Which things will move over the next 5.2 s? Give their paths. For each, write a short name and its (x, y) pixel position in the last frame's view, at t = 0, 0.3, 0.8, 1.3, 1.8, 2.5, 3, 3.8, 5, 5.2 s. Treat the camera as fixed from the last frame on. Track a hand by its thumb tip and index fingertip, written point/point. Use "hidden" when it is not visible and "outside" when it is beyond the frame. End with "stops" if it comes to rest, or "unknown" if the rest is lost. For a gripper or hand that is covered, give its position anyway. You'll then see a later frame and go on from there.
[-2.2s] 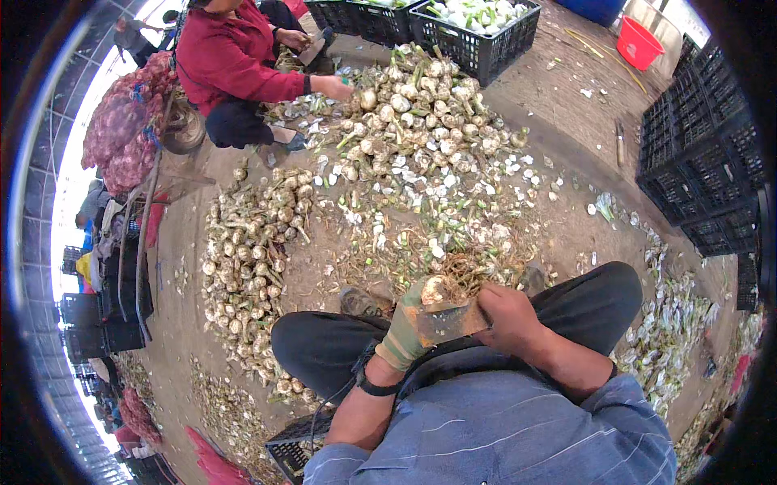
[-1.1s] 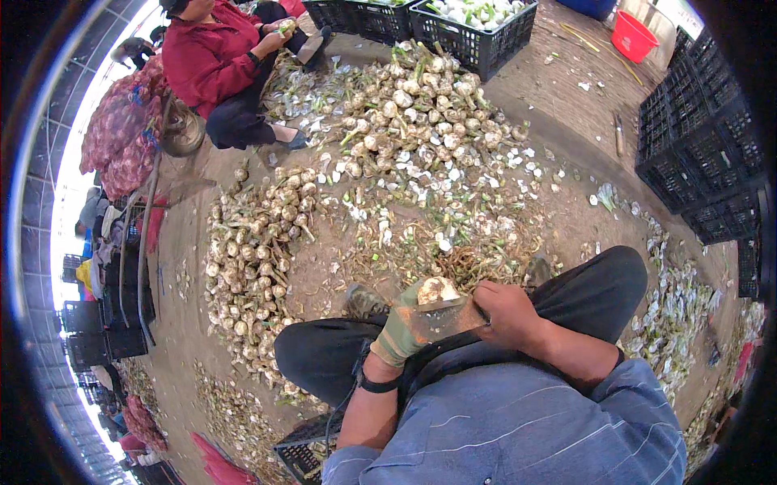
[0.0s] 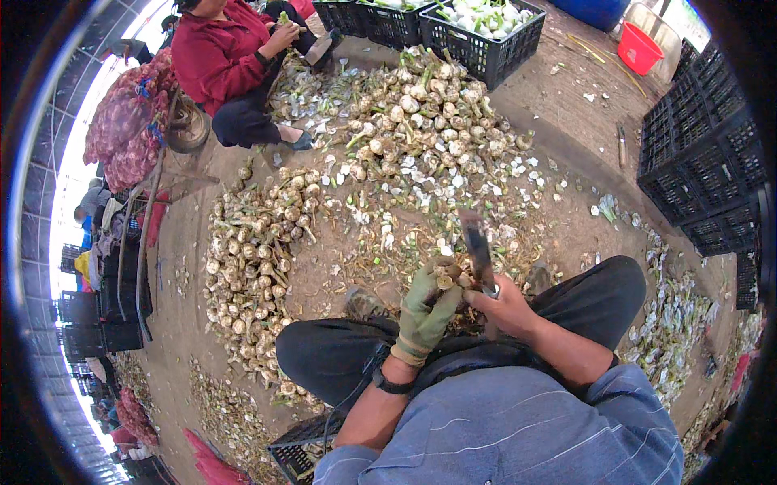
broad-bladed knife: (481, 261) (473, 298) (476, 269) (491, 262) (492, 254) (498, 260) (486, 273) (466, 290) (475, 287) (477, 283)
garlic bulb: (447, 278) (446, 296) (445, 292) (404, 176) hidden hidden hidden hidden hidden hidden
garlic bulb: hidden hidden hidden hidden hidden hidden (247, 354) (406, 288) (437, 332) (411, 312)
left hand: (455, 292)/(456, 273) (456, 299)/(455, 282) (453, 300)/(454, 292) (389, 177)/(409, 172) (229, 286)/(236, 283) (288, 346)/(274, 357) (240, 355)/(246, 343) (431, 310)/(424, 279) (452, 353)/(455, 324) (433, 333)/(430, 303)
right hand: (468, 293)/(466, 289) (482, 306)/(488, 298) (495, 292)/(505, 289) (498, 284)/(502, 281) (504, 274)/(509, 278) (509, 278)/(515, 275) (488, 289)/(498, 282) (471, 311)/(485, 301) (482, 299)/(487, 303) (479, 288)/(484, 292)

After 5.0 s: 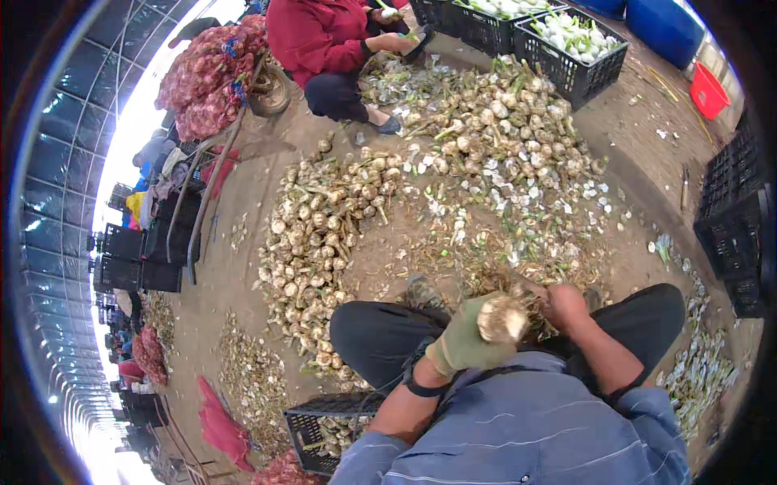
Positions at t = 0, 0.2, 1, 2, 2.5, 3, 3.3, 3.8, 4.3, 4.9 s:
broad-bladed knife: (534, 290) (537, 286) (507, 322) (522, 295) (523, 279) (535, 243) (521, 221) (563, 119) (552, 248) (521, 254)
garlic bulb: (501, 320) (482, 296) (498, 297) (505, 292) (499, 290) (500, 287) (496, 280) hidden hidden hidden
garlic bulb: hidden hidden hidden hidden hidden hidden hidden hidden (330, 366) (298, 313)
left hand: (511, 342)/(518, 315) (498, 319)/(501, 291) (499, 323)/(507, 292) (491, 265)/(503, 267) (508, 285)/(504, 284) (509, 289)/(505, 284) (503, 284)/(494, 271) (304, 345)/(301, 343) (335, 361)/(324, 367) (290, 318)/(301, 304)
right hand: (538, 303)/(541, 308) (538, 291)/(541, 297) (522, 330)/(532, 312) (510, 312)/(522, 283) (529, 294)/(538, 293) (525, 275)/(530, 277) (509, 259)/(518, 256) (550, 147)/(554, 148) (554, 277)/(562, 273) (525, 281)/(532, 276)

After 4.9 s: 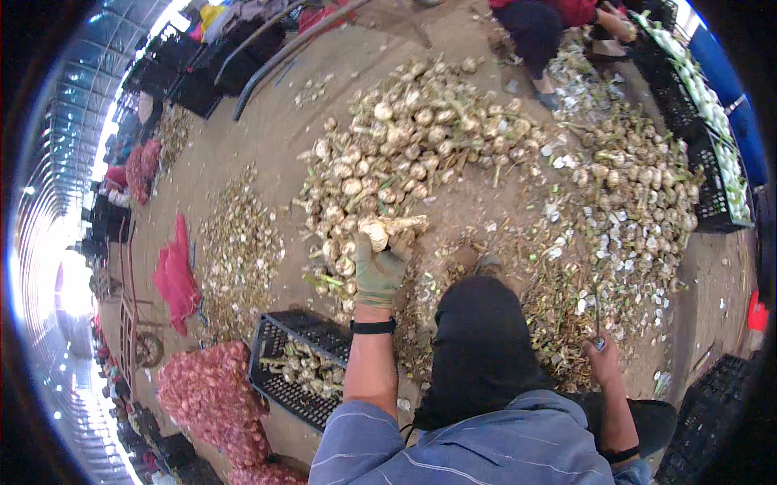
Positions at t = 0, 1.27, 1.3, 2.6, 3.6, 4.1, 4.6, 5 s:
broad-bladed knife: (599, 319) (582, 393) (580, 393) (614, 371) (635, 339) (724, 274) (615, 322) (599, 337)
garlic bulb: (374, 234) (600, 366) (599, 368) (591, 367) (584, 352) hidden hidden hidden
left hand: (362, 234)/(385, 226) (588, 395)/(605, 375) (587, 396)/(605, 377) (595, 377)/(601, 352) (606, 361)/(602, 347) (465, 290)/(448, 252) (365, 294)/(350, 297) (352, 289)/(341, 291)
right hand: (586, 344)/(591, 342) (582, 410)/(603, 399) (581, 409)/(602, 399) (606, 367)/(607, 366) (614, 355)/(605, 356) (692, 266)/(684, 267) (603, 343)/(605, 344) (591, 360)/(597, 362)

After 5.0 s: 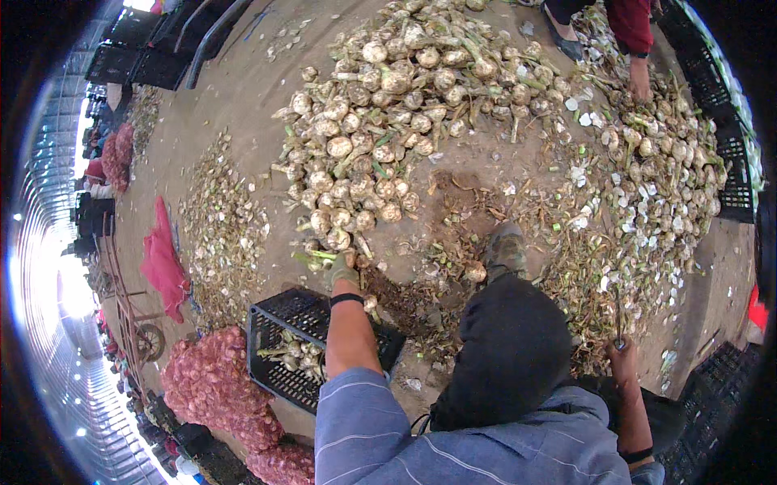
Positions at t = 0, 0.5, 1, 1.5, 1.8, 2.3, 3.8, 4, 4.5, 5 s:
broad-bladed knife: (619, 320) (615, 331) (650, 346) (629, 406) (618, 400) (597, 383) (663, 360) (657, 358) (673, 337) (742, 262)
garlic bulb with green stalk: (346, 258) (357, 230) (591, 261) (664, 393) (651, 389) (633, 380) (634, 367) (636, 375) (625, 349) hidden
left hand: (351, 257)/(340, 259) (385, 249)/(383, 232) (595, 303)/(604, 250) (638, 420)/(664, 394) (629, 415)/(648, 393) (617, 403)/(631, 383) (638, 369)/(643, 343) (640, 375)/(643, 352) (639, 362)/(636, 335) (470, 259)/(455, 212)
right hand: (609, 345)/(615, 346) (605, 343)/(610, 346) (635, 364)/(638, 361) (623, 421)/(642, 413) (614, 412)/(637, 403) (599, 393)/(616, 385) (645, 383)/(638, 384) (642, 380)/(637, 376) (649, 351)/(645, 344) (718, 241)/(710, 239)

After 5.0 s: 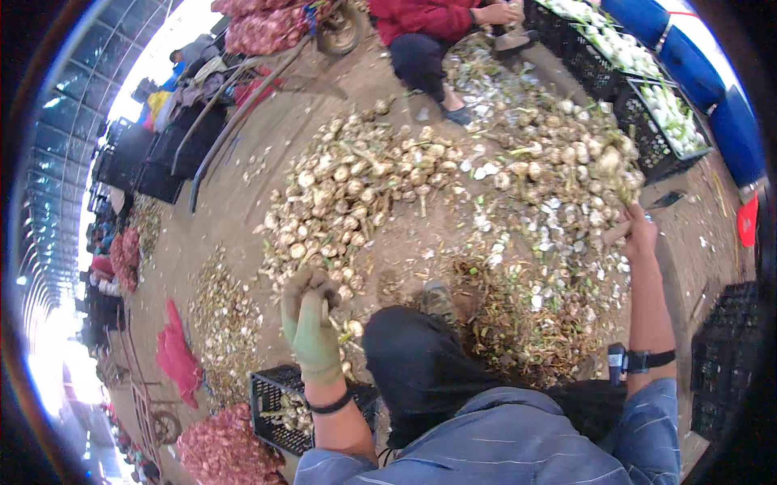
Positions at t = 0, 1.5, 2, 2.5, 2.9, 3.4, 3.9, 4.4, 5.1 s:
broad-bladed knife: (665, 201) (558, 299) (555, 372) (545, 391) (543, 348) (529, 389) (542, 357) (577, 334) (543, 369)
garlic bulb: hidden (364, 242) (561, 345) (555, 361) (556, 395) (531, 358) (534, 368) (544, 362) (527, 358)
left hand: (321, 293)/(316, 274) (364, 253)/(374, 239) (554, 386)/(571, 337) (552, 393)/(560, 356) (550, 412)/(568, 383) (529, 383)/(536, 347) (536, 384)/(544, 369) (550, 381)/(553, 353) (539, 368)/(543, 363)
right hand: (626, 204)/(621, 208) (555, 325)/(556, 331) (564, 392)/(579, 380) (553, 402)/(573, 388) (556, 373)/(563, 367) (543, 404)/(560, 390) (552, 373)/(561, 367) (555, 364)/(561, 359) (551, 385)/(564, 382)

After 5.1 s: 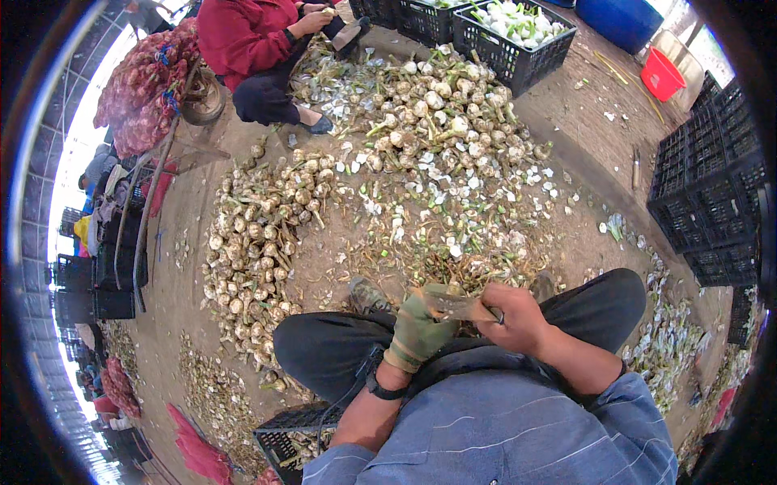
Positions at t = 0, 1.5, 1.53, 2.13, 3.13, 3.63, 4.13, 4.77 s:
broad-bladed knife: (459, 308) (500, 229) (493, 232) (502, 262) (460, 248) (453, 301) (447, 315) (471, 256)
garlic bulb: hidden hidden hidden hidden (310, 241) (426, 297) (442, 294) (458, 297)
left hand: (456, 308)/(456, 302) (315, 329)/(311, 332) (313, 328)/(308, 331) (293, 310)/(281, 317) (315, 244)/(314, 226) (447, 309)/(437, 272) (448, 316)/(449, 289) (465, 310)/(456, 275)
right hand: (476, 320)/(491, 311) (500, 252)/(507, 251) (503, 258)/(510, 257) (512, 288)/(519, 280) (466, 287)/(476, 285) (473, 321)/(486, 306) (471, 315)/(482, 303) (461, 298)/(469, 287)

